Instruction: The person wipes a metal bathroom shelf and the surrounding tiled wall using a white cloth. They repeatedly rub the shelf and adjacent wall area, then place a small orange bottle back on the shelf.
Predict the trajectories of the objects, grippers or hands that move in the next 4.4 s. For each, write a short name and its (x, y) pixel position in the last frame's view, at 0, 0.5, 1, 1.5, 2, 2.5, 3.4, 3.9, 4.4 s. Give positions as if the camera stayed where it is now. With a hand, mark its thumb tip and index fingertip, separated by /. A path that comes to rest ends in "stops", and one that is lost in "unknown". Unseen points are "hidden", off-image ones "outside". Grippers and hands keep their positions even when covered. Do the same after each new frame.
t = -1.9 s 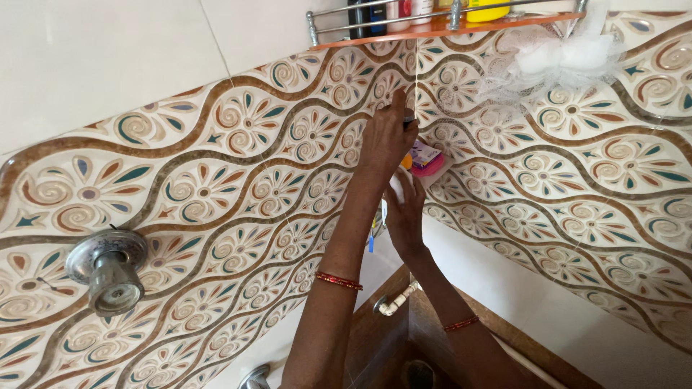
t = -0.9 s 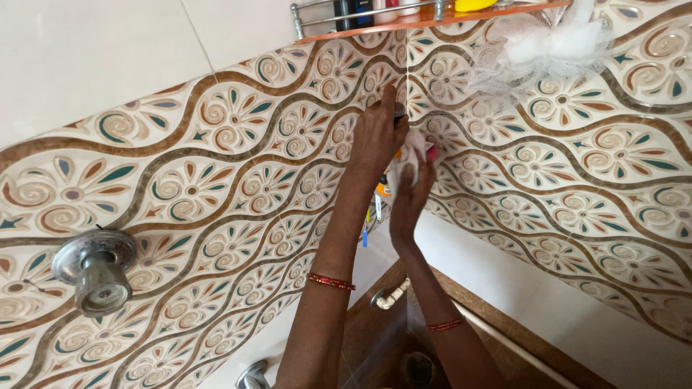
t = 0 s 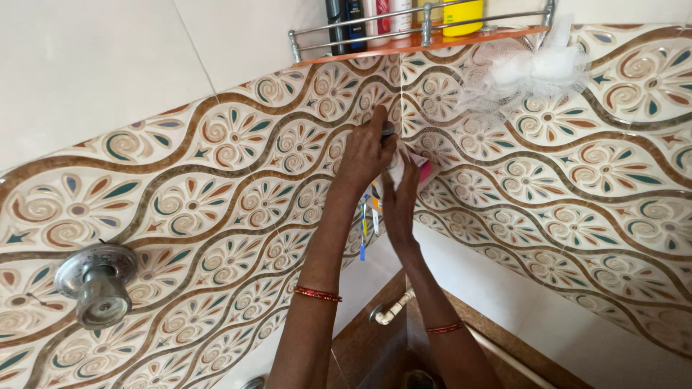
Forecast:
white cloth: (396, 168) (403, 181) (391, 194) (393, 192) (403, 176) (407, 202) (386, 179) (387, 198) (394, 171)
tall orange bottle with silver neck: (382, 171) (390, 172) (389, 174) (387, 173) (393, 175) (399, 177) (392, 168) (391, 169) (389, 158)
right hand: (386, 172)/(403, 153) (393, 191)/(407, 173) (380, 197)/(405, 178) (382, 197)/(401, 174) (371, 203)/(394, 174) (369, 214)/(367, 194) (368, 201)/(360, 184) (395, 222)/(377, 204) (387, 183)/(407, 163)

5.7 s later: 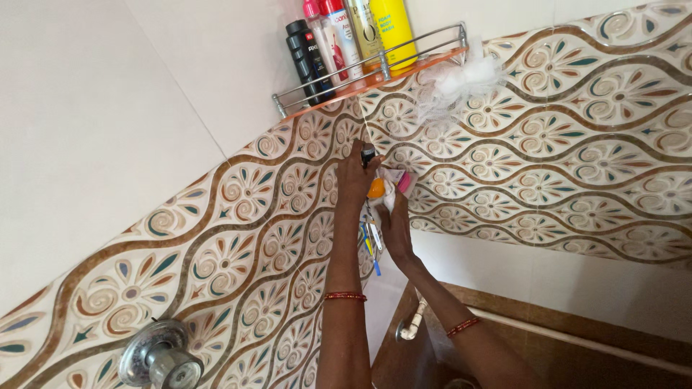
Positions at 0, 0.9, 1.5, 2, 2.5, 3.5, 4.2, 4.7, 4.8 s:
white cloth: (388, 192) (383, 191) (382, 203) (382, 199) (380, 214) (384, 180) (385, 210) stops
right hand: (380, 205)/(392, 181) (375, 199)/(385, 174) (380, 214)/(390, 187) (375, 223)/(366, 207) (385, 237)/(371, 224) (379, 184)/(380, 161) (375, 215)/(387, 195) (368, 218)/(384, 193) (368, 220)/(382, 195)

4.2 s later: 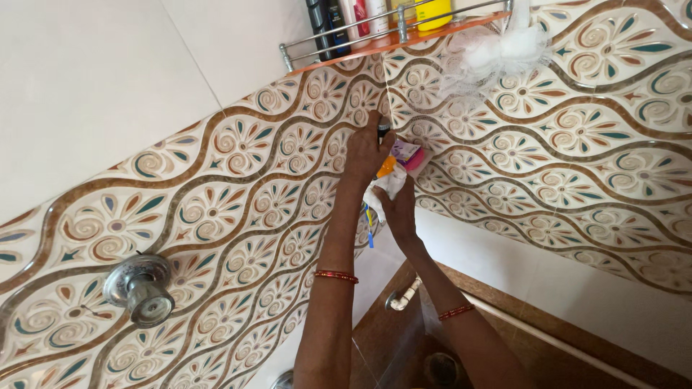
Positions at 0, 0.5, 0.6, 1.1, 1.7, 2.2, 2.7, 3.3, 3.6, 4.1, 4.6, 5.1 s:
white cloth: (387, 185) (387, 185) (388, 184) (393, 189) (382, 144) (400, 145) (405, 157) (388, 175) (393, 178) (392, 183) (389, 185) (388, 179)
left hand: (392, 132)/(380, 120) (393, 135)/(382, 119) (395, 142)/(370, 126) (392, 157)/(373, 147) (373, 174)/(374, 168) (383, 167)/(373, 150) (386, 166)/(376, 153) (372, 173)/(374, 149) (388, 162)/(371, 158) (396, 158)/(372, 145) (397, 152)/(362, 135) (397, 148)/(373, 160)
right hand: (375, 188)/(393, 169) (368, 191)/(390, 166) (368, 192)/(388, 168) (388, 200)/(395, 179) (380, 148)/(383, 134) (396, 142)/(395, 138) (401, 157)/(411, 143) (385, 179)/(393, 158) (386, 187)/(398, 161) (385, 189)/(401, 167) (380, 190)/(397, 169) (380, 185)/(397, 164)

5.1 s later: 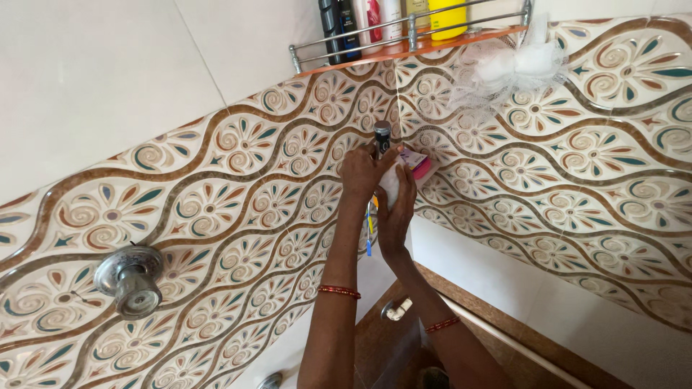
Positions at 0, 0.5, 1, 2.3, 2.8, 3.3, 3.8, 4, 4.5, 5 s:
white cloth: (389, 183) (390, 191) (392, 195) (399, 192) (384, 151) (382, 128) (390, 138) (399, 160) (362, 200) (362, 200)
tall orange bottle with silver neck: (383, 158) (386, 164) (384, 165) (386, 170) (385, 174) (389, 173) (384, 174) (368, 182) (342, 127) outside
left hand: (401, 152)/(376, 162) (397, 152)/(381, 152) (391, 152)/(375, 144) (386, 161)/(379, 146) (383, 164)/(382, 152) (385, 164)/(380, 150) (381, 170)/(376, 152) (365, 170)/(356, 158) (343, 104)/(331, 83) outside
right hand: (380, 188)/(400, 168) (383, 192)/(402, 170) (383, 196)/(401, 173) (403, 184)/(406, 172) (393, 147)/(396, 134) (398, 124)/(401, 112) (403, 114)/(408, 108) (411, 144)/(420, 134) (396, 145)/(386, 135) outside

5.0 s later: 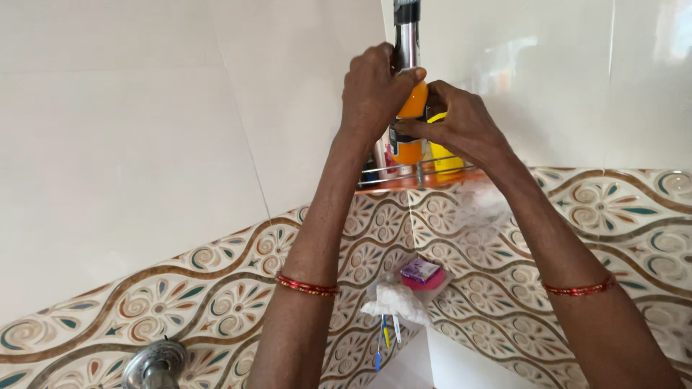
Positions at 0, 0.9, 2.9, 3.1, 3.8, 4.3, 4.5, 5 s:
white cloth: (396, 304) (396, 304) hidden outside outside outside outside outside
tall orange bottle with silver neck: (410, 97) (413, 114) hidden hidden hidden hidden hidden hidden
left hand: (421, 69)/(396, 78) (408, 138)/(411, 133) outside outside outside outside outside outside
right hand: (399, 130)/(416, 104) (409, 128)/(428, 117) unknown

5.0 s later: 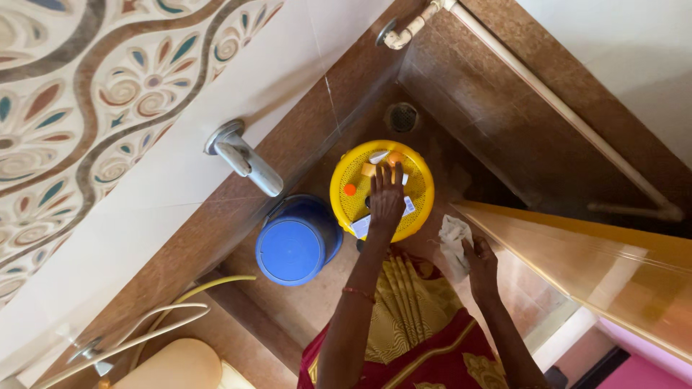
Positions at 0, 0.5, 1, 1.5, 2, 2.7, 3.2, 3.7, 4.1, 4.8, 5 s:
white cloth: (454, 244) (465, 250) (472, 201) (495, 156) (541, 77) hidden hidden hidden hidden hidden hidden
small bottle with orange cap: (395, 158) (427, 159) (470, 161) (645, 39) hidden hidden hidden hidden hidden hidden hidden
left hand: (400, 186)/(396, 164) (415, 151)/(413, 143) (448, 178)/(455, 157) (572, 35)/outside unknown
right hand: (464, 241)/(462, 234) (475, 247)/(474, 240) (484, 197)/(479, 194) (509, 139)/(501, 131) (567, 68)/(550, 58) unknown

